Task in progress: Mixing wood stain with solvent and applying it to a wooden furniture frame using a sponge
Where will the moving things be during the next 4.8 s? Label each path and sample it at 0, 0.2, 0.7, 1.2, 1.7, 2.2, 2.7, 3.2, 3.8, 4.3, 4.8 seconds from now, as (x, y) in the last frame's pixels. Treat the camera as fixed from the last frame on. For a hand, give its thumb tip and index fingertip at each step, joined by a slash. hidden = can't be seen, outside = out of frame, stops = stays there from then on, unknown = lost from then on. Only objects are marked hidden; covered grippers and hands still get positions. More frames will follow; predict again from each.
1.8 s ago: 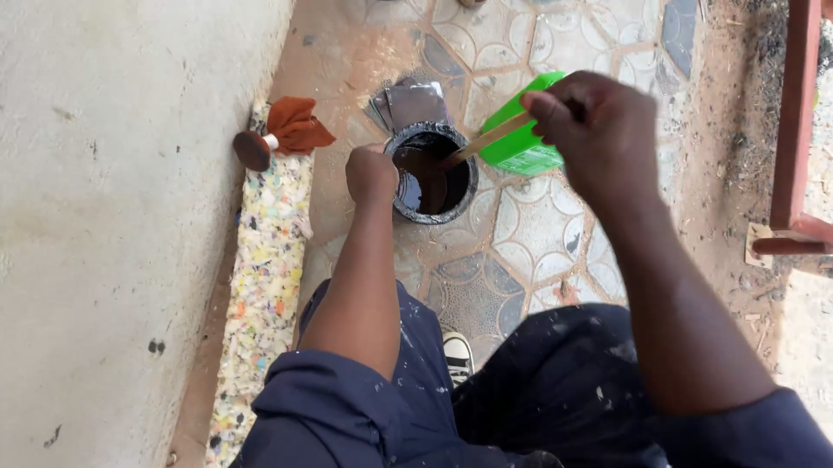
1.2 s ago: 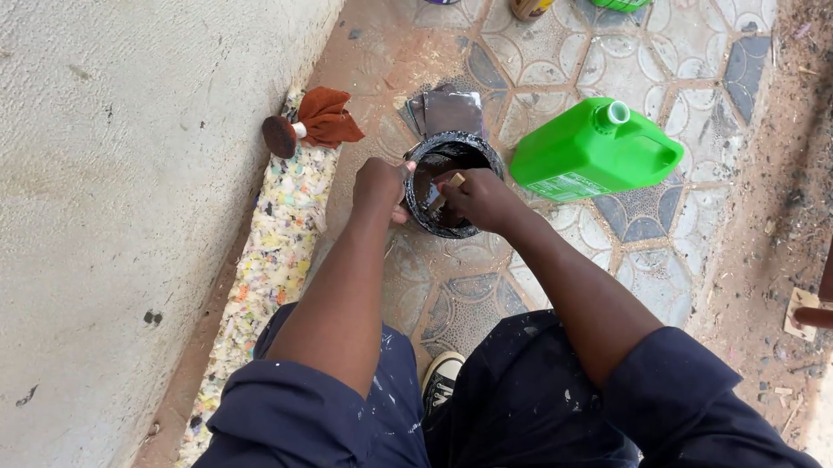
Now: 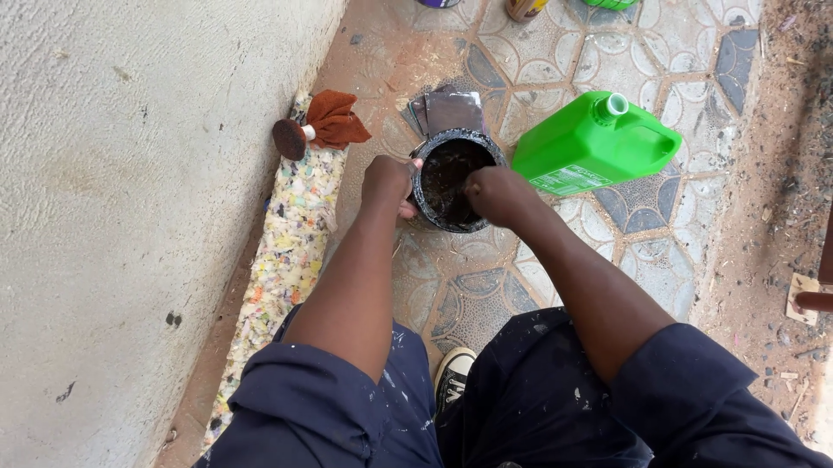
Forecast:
paint can of dark stain: (458, 179) (457, 179) (455, 179) (456, 178) (452, 179) (457, 182) (493, 214) (503, 227) (502, 237) (503, 231) (532, 223)
wooden stirring stick: (466, 191) (454, 181) (470, 165) (460, 193) (476, 169) (502, 196) (536, 231) (571, 256) (550, 259) (539, 253) (569, 245)
left hand: (415, 163)/(403, 178) (414, 163)/(401, 179) (415, 161)/(407, 176) (414, 160)/(409, 175) (416, 161)/(407, 173) (444, 147)/(421, 140) (483, 159)/(467, 173) (491, 179)/(488, 181) (490, 189)/(492, 178) (480, 195)/(468, 193) (510, 189)/(510, 196)
right hand: (468, 190)/(465, 194) (457, 185)/(445, 179) (468, 172)/(462, 172) (452, 200)/(448, 204) (473, 167)/(467, 166) (510, 197)/(500, 194) (541, 233)/(532, 228) (588, 256)/(572, 256) (564, 267)/(550, 255) (562, 242)/(539, 240) (588, 232)/(563, 225)

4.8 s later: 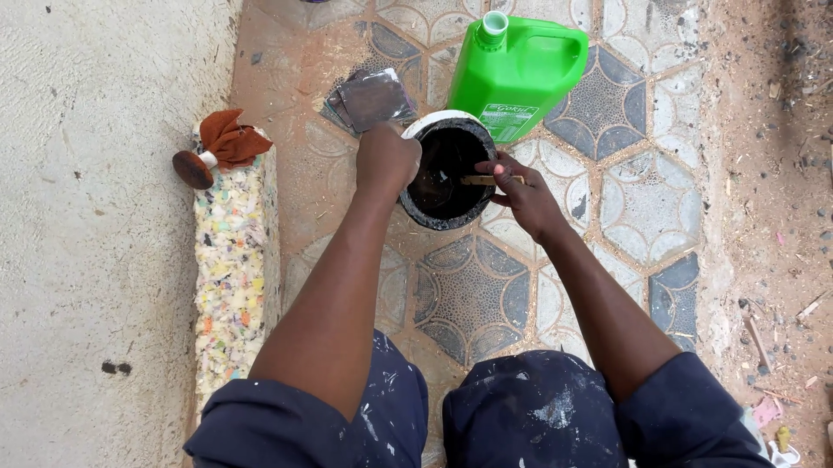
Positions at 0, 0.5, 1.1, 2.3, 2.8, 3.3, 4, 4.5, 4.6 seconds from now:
paint can of dark stain: (445, 172) (461, 171) (463, 181) (463, 178) (460, 180) stops
wooden stirring stick: (483, 181) (500, 181) (486, 212) (478, 220) (478, 203) (495, 187) (497, 194) (489, 209) (483, 217)
left hand: (407, 143)/(415, 150) (433, 148)/(420, 131) (436, 152)/(418, 135) (433, 149)/(413, 139) (435, 150)/(415, 136) (433, 153)/(420, 141) (438, 148)/(423, 138) (429, 137)/(420, 131) (415, 144)/(416, 133)
right hand: (490, 160)/(475, 162) (507, 181)/(503, 177) (501, 217)/(489, 206) (493, 226)/(479, 213) (501, 209)/(489, 202) (508, 200)/(502, 186) (512, 207)/(503, 193) (506, 220)/(493, 210) (501, 221)/(487, 213)

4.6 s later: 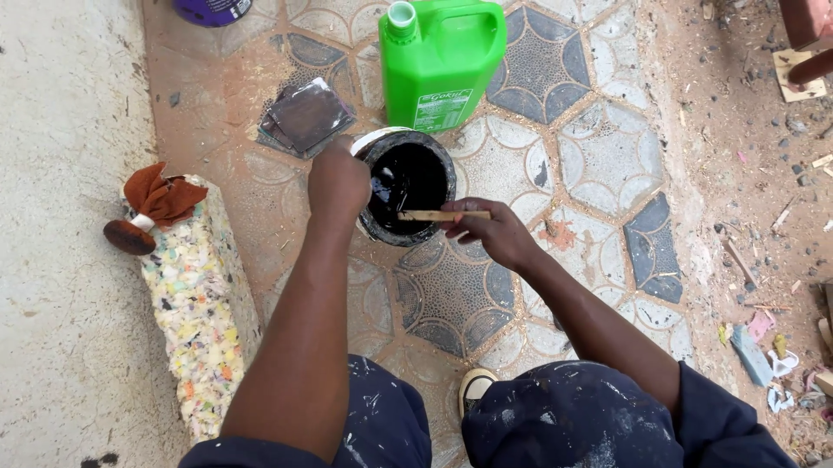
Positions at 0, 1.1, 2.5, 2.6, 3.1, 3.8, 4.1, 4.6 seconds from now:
paint can of dark stain: (405, 186) (637, 245) (609, 237) (612, 236) (604, 238) (601, 228) (583, 225) (589, 220)
wooden stirring stick: (437, 216) (633, 273) (606, 265) (592, 270) (596, 266) (605, 255) (576, 221) (584, 236)
left hand: (350, 158)/(350, 145) (605, 211)/(594, 190) (588, 206)/(584, 188) (587, 203)/(582, 185) (578, 203)/(574, 183) (572, 193)/(567, 175) (550, 187)/(546, 169) (554, 189)/(550, 171)
right hand: (456, 217)/(441, 210) (644, 294)/(637, 276) (619, 283)/(609, 266) (609, 285)/(598, 269) (614, 280)/(603, 265) (622, 270)/(610, 259) (590, 230)/(578, 217) (580, 232)/(579, 227)

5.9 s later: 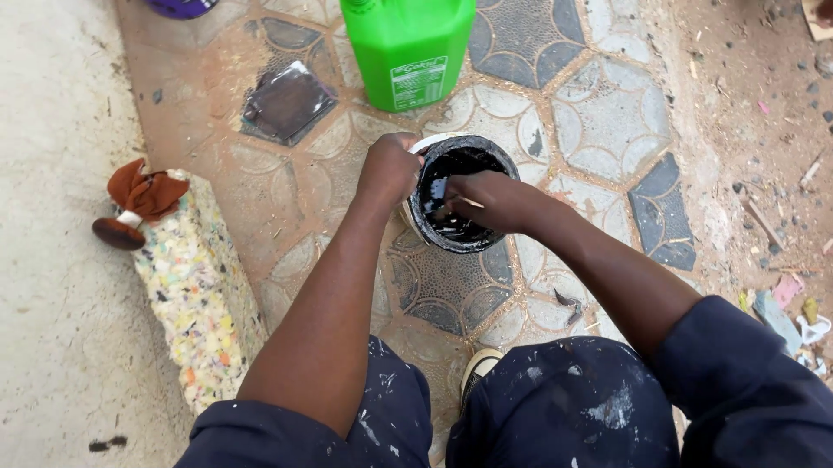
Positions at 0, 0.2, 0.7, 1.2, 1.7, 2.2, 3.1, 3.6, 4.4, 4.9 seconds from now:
paint can of dark stain: (462, 192) (426, 202) (409, 203) stops
wooden stirring stick: (458, 200) (438, 197) (404, 196) (423, 174) (441, 161) (445, 159) (449, 181) (427, 183) (396, 195) (412, 163)
left hand: (418, 160)/(425, 152) (384, 174)/(389, 169) (346, 156)/(330, 133) (420, 183)/(422, 175) (430, 176)/(436, 168) (433, 179)/(436, 172) (451, 187)/(455, 181) (422, 191)/(434, 187) (359, 175)/(365, 165) (411, 185)/(415, 176)
right hand: (451, 204)/(445, 196) (443, 196)/(448, 191) (402, 188)/(413, 189) (413, 155)/(431, 153) (422, 133)/(433, 157) (434, 121)/(448, 142) (662, 124)/(650, 130) (417, 177)/(415, 164) (383, 197)/(392, 197) (405, 166)/(406, 165)

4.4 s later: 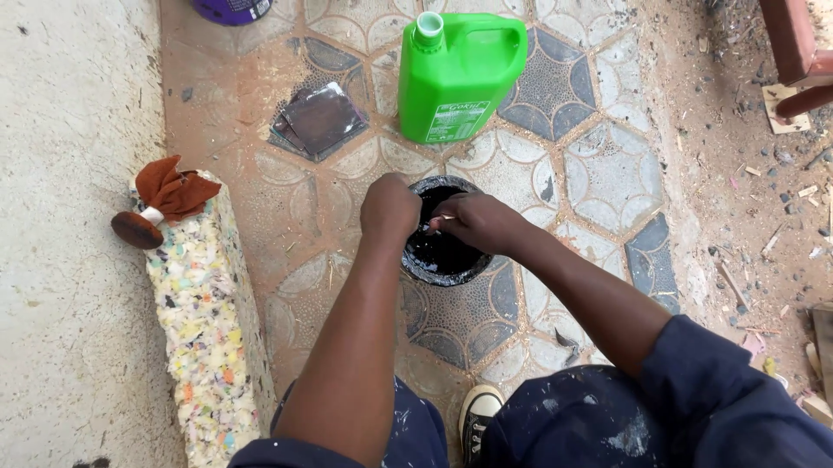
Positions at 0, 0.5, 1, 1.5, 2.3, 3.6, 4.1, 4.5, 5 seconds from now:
wooden stirring stick: (440, 221) (464, 193) (453, 206) (442, 223) (470, 210) (430, 252) (428, 249) stops
left hand: (405, 198)/(406, 188) (460, 213)/(463, 205) (455, 213)/(458, 216) (451, 203)/(454, 204) (455, 204)/(464, 192) (394, 209)/(396, 212) (398, 211)/(391, 212) (401, 212)/(392, 215) (402, 213)/(396, 217)
right hand: (429, 221)/(433, 222) (459, 195)/(455, 194) (469, 197)/(468, 193) (480, 190)/(480, 213) (455, 211)/(472, 221) (437, 258)/(443, 259) (437, 218)/(432, 219) (449, 231)/(454, 235) (427, 246)/(428, 251)

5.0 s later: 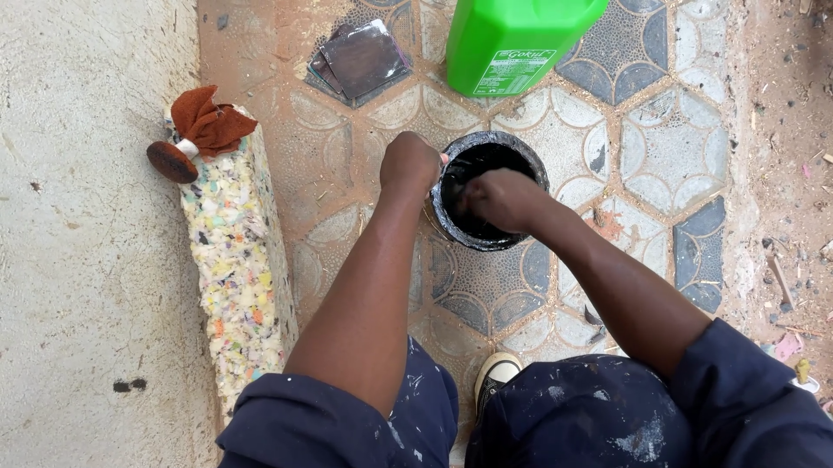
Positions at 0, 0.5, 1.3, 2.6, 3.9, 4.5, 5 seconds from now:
paint can of dark stain: (488, 190) (484, 188) (488, 190) (488, 192) (476, 191) (434, 184) (434, 184)
wooden stirring stick: (465, 200) (462, 197) (459, 193) hidden (475, 161) hidden hidden
dark brown square sachet: (363, 58) (363, 58) (363, 58) (363, 58) (363, 58) (342, 57) (340, 63)
left hand: (444, 164)/(437, 168) (445, 163)/(436, 165) (443, 160)/(434, 162) (440, 156)/(432, 162) (443, 158)/(434, 166) (318, 127)/(331, 124) (264, 122)/(279, 121)
right hand: (467, 202)/(466, 208) (498, 191)/(502, 197) (460, 196)/(461, 200) (469, 177)/(459, 180) (511, 122)/(504, 102) (340, 67)/(322, 40) (324, 56)/(319, 46)

